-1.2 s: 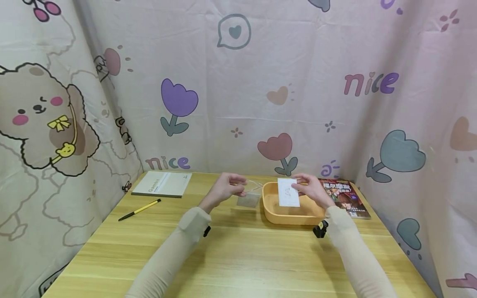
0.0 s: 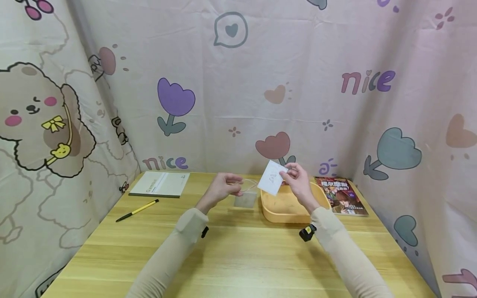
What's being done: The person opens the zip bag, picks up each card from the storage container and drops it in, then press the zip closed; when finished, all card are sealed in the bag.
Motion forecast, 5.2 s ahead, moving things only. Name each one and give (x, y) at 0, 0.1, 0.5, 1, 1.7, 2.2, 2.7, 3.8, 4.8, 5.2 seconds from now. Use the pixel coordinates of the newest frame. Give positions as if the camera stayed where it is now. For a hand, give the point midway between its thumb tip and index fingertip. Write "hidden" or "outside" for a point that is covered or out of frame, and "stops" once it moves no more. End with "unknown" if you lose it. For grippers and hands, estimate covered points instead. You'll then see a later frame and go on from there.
white card with writing: (272, 178) (271, 177) (266, 169) (258, 168) (251, 181) (250, 183) (249, 184) (245, 197) (248, 203) (249, 207)
right hand: (279, 171) (278, 170) (276, 168) (268, 168) (257, 176) (257, 177) (256, 178) (253, 185) stops

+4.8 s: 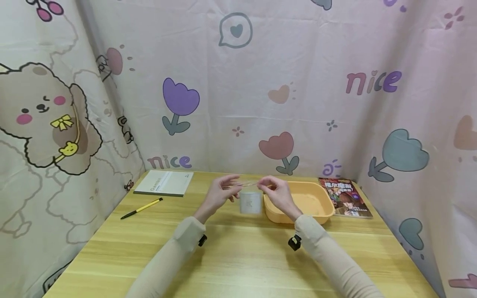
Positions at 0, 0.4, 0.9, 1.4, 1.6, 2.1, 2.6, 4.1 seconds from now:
left hand: (236, 183) (232, 189) (234, 191) (236, 190) (239, 191) (242, 193) (244, 191) (231, 187)
right hand: (254, 186) (254, 187) (253, 188) (249, 191) (248, 192) (244, 193) (245, 191) (250, 182)

